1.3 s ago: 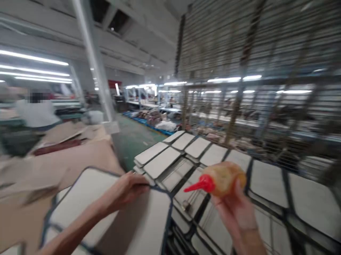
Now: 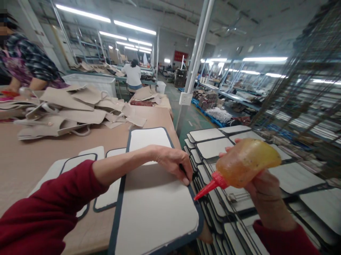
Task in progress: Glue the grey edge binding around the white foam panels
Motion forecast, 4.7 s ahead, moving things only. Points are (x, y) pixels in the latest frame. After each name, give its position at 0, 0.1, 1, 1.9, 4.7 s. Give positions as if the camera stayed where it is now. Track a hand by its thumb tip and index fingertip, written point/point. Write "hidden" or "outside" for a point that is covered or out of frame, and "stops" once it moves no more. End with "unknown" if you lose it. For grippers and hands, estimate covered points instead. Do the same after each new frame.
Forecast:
amber glue bottle with red nozzle: (244, 164) (245, 166) (247, 177) (246, 178) (202, 163)
white foam panel with grey edge binding: (155, 193) (156, 196) (148, 211) (135, 192) (110, 171)
left hand: (188, 186)/(184, 191) (189, 191)/(186, 198) (189, 204)/(186, 209) (172, 178)/(167, 178) (134, 144)/(130, 149)
right hand: (259, 168)/(240, 142) (261, 170)/(243, 143) (266, 182)/(241, 149) (254, 186)/(249, 158) (207, 156)/(209, 149)

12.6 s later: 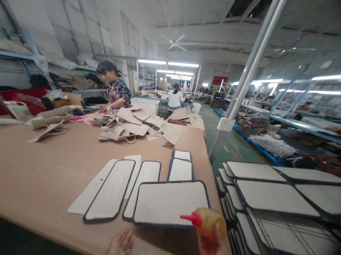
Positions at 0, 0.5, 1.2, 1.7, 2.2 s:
amber glue bottle with red nozzle: (208, 223) (227, 220) (266, 213) (283, 223) (293, 232)
white foam panel with grey edge binding: (170, 203) (171, 203) (155, 201) (155, 216) (155, 220)
left hand: (125, 226)/(123, 226) (173, 190)/(177, 178) (163, 186)/(174, 181) (165, 194)/(177, 188) (166, 197)/(177, 191)

